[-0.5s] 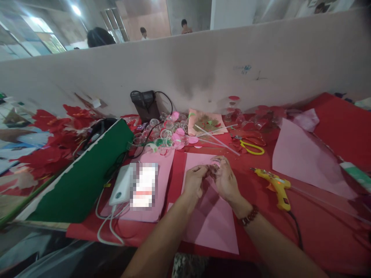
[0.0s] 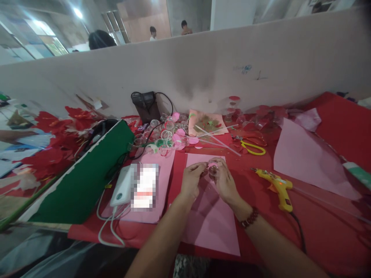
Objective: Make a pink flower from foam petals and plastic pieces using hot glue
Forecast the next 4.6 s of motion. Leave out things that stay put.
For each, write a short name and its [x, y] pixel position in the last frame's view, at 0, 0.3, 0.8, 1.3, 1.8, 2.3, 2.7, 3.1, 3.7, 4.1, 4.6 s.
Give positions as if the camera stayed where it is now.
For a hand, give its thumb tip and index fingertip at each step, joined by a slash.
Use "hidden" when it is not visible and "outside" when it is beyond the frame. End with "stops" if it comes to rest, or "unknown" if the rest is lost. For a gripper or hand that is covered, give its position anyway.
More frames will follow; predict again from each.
left hand: [208, 164]/[209, 164] [210, 166]/[209, 167] [204, 166]/[206, 173] [209, 165]/[210, 163] [209, 165]/[210, 164] [208, 165]/[210, 164] [209, 166]/[210, 165] [204, 165]/[205, 167] [206, 164]/[205, 169] [203, 165]/[204, 164] [210, 164]/[211, 157]
right hand: [219, 163]/[211, 163] [221, 162]/[213, 162] [224, 159]/[219, 158] [215, 164]/[209, 161] [216, 164]/[209, 162] unknown

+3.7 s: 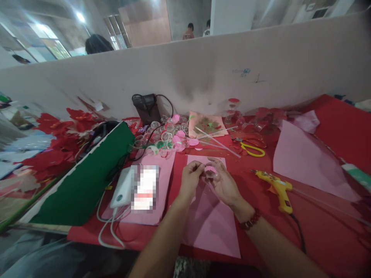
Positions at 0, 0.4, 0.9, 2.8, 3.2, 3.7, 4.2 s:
clear plastic cup piece: [210, 173] [212, 170] [215, 166] [209, 172] [212, 168] [215, 163] [211, 170]
pink foam disc: [210, 169] [210, 168] [213, 168] hidden [211, 167] [215, 160] hidden
left hand: [207, 165]/[205, 171] [203, 166]/[204, 165] [210, 166]/[211, 158] [203, 165]/[201, 166] [205, 167]/[204, 167] stops
right hand: [218, 163]/[212, 159] [223, 160]/[216, 158] [222, 160]/[217, 156] [209, 174]/[209, 161] [210, 172]/[213, 158] [213, 169]/[220, 153] [211, 172]/[212, 160]

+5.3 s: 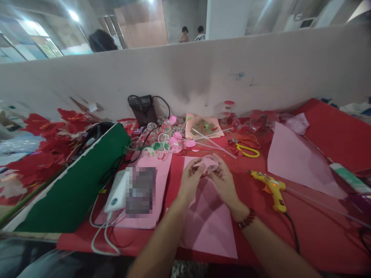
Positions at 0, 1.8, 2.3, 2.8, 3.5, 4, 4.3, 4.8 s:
clear plastic cup piece: [209, 164] [192, 169] [192, 162] [194, 161] [197, 163] stops
pink foam disc: [209, 161] [211, 171] stops
yellow hot glue gun: [272, 184] [273, 184] [253, 149] [223, 166] stops
left hand: [204, 165]/[206, 162] [191, 158]/[195, 165] [187, 157]/[192, 156] [189, 155]/[195, 156] [191, 156]/[197, 158] stops
right hand: [208, 171]/[214, 155] [273, 196]/[275, 194] [244, 162]/[249, 159] [219, 173]/[214, 174] [220, 173]/[213, 176] [220, 173]/[213, 177] [219, 173]/[213, 177] [220, 171]/[216, 177]

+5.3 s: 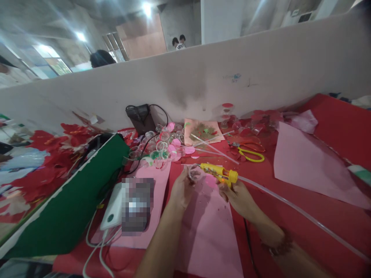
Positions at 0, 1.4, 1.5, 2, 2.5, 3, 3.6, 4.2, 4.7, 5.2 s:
right hand: [219, 181]/[218, 189] [218, 184]/[220, 193] [218, 184]/[221, 193] [217, 184]/[221, 194] [217, 183]/[220, 192] [217, 184]/[222, 195] [217, 184]/[225, 197] stops

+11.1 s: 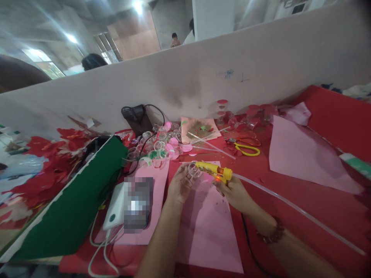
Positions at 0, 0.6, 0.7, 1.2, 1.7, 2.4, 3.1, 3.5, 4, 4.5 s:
clear plastic cup piece: [194, 171] [194, 171] [194, 170] [194, 170] [194, 171] [193, 171] [194, 172] [189, 170] [187, 167] [187, 167]
right hand: [212, 180]/[215, 186] [213, 179]/[221, 189] [213, 178]/[222, 189] [212, 179]/[218, 188] [212, 179]/[221, 190] [213, 179]/[217, 187] [213, 177]/[222, 188] stops

